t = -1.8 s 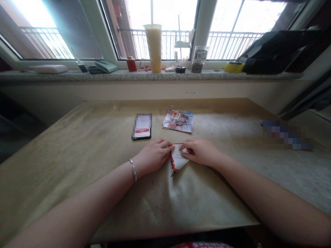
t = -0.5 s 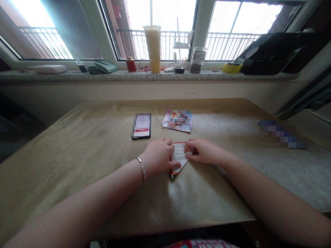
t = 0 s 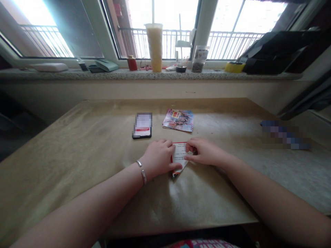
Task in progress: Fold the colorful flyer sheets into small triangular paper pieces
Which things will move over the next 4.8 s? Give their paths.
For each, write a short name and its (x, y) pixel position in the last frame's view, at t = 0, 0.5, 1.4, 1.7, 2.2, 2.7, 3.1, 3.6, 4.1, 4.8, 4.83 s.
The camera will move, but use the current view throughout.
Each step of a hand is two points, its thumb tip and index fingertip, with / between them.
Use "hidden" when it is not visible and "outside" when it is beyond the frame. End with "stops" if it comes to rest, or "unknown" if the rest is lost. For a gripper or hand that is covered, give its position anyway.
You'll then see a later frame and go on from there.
right hand: (186, 159)/(189, 153) (187, 160)/(190, 152) (190, 158)/(190, 151) (193, 156)/(193, 149) (189, 157)/(194, 149) (194, 150)/(196, 146) (187, 159)/(188, 157) (185, 162)/(189, 154) (192, 152)/(197, 149) (196, 147)/(200, 146) (196, 147)/(200, 146)

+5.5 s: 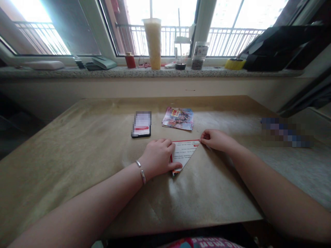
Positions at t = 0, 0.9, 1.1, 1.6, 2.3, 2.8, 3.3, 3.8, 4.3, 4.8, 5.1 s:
folded triangular flyer sheet: (182, 152) (182, 151) (182, 151) (179, 149) (176, 139) (175, 140) stops
left hand: (181, 166)/(174, 149) (181, 166)/(174, 150) (181, 166)/(174, 150) (174, 147)/(173, 144) (173, 159)/(178, 151) (173, 159)/(179, 152) (167, 156)/(174, 153) (164, 154)/(170, 154) (161, 155)/(167, 154) (156, 156)/(164, 155) (155, 155)/(157, 157)
right hand: (201, 141)/(203, 142) (193, 149)/(192, 150) (192, 154)/(189, 156) (191, 153)/(186, 152) (182, 149)/(179, 150) (181, 149)/(179, 152) stops

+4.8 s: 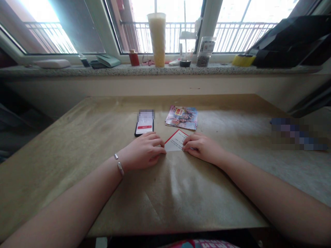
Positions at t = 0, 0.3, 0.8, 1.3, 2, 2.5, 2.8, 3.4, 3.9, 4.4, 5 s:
folded triangular flyer sheet: (177, 142) (177, 142) (177, 142) (178, 141) (179, 141) (179, 140) (180, 140) (180, 140) (180, 140) (181, 138) (179, 135)
left hand: (159, 156)/(167, 155) (157, 155)/(160, 157) (155, 155)/(158, 157) (163, 153)/(169, 149) (159, 152)/(163, 153) (157, 152)/(161, 153) (157, 152)/(161, 153) (156, 151)/(157, 154) (160, 148)/(165, 148) (161, 147)/(165, 145) (160, 144)/(168, 132)
right hand: (186, 150)/(185, 152) (186, 150)/(184, 152) (186, 150)/(185, 153) (186, 149)/(181, 151) (194, 149)/(188, 153) (201, 146)/(193, 150) (210, 145)/(202, 150) (215, 144)/(208, 150) (195, 145)/(192, 138) (197, 141)/(196, 140) (194, 148)/(195, 151)

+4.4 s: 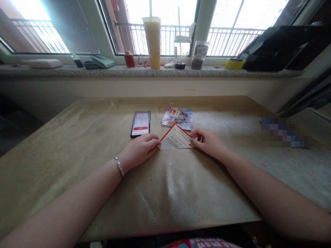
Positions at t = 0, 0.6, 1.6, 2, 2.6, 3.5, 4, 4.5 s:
left hand: (157, 148)/(161, 145) (156, 145)/(163, 133) (169, 155)/(169, 157) (166, 151)/(165, 152) (164, 149)/(163, 149) (167, 154)/(167, 151) (164, 154)/(167, 149) (164, 153)/(166, 148)
right hand: (192, 141)/(191, 140) (188, 148)/(189, 150) (186, 155)/(187, 159) (184, 155)/(182, 156) (183, 150)/(177, 151) (183, 150)/(177, 149) stops

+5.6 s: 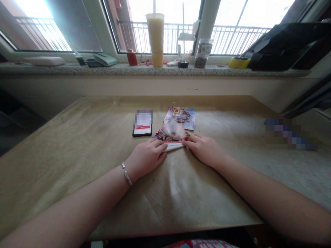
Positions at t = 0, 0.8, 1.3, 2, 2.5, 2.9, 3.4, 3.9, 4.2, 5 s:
left hand: (165, 153)/(168, 148) (167, 151)/(170, 147) (170, 155)/(173, 146) (172, 159)/(174, 145) (172, 160)/(174, 146) (172, 160)/(174, 145) (172, 162)/(178, 146) stops
right hand: (188, 147)/(183, 144) (186, 146)/(180, 143) (188, 145)/(183, 146) (195, 142)/(191, 144) (196, 139)/(193, 141) (185, 147)/(181, 148) (186, 148)/(179, 148) (187, 149)/(181, 149) (189, 148)/(180, 148) (201, 143)/(190, 146)

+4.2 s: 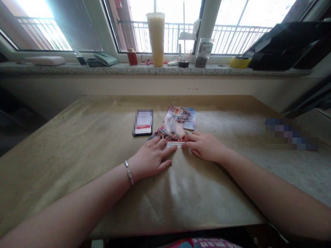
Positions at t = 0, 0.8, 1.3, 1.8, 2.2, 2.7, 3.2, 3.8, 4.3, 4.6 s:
left hand: (172, 162)/(177, 147) (173, 162)/(177, 147) (172, 162)/(177, 147) (172, 162)/(176, 147) (172, 161)/(177, 147) (166, 149)/(170, 147) (171, 152)/(178, 148) (169, 154)/(175, 150) (161, 151)/(170, 151) (157, 151)/(168, 152)
right hand: (190, 148)/(181, 147) (201, 143)/(191, 145) (206, 140)/(195, 143) (207, 138)/(198, 142) (191, 147)/(183, 148) (187, 147)/(180, 148) stops

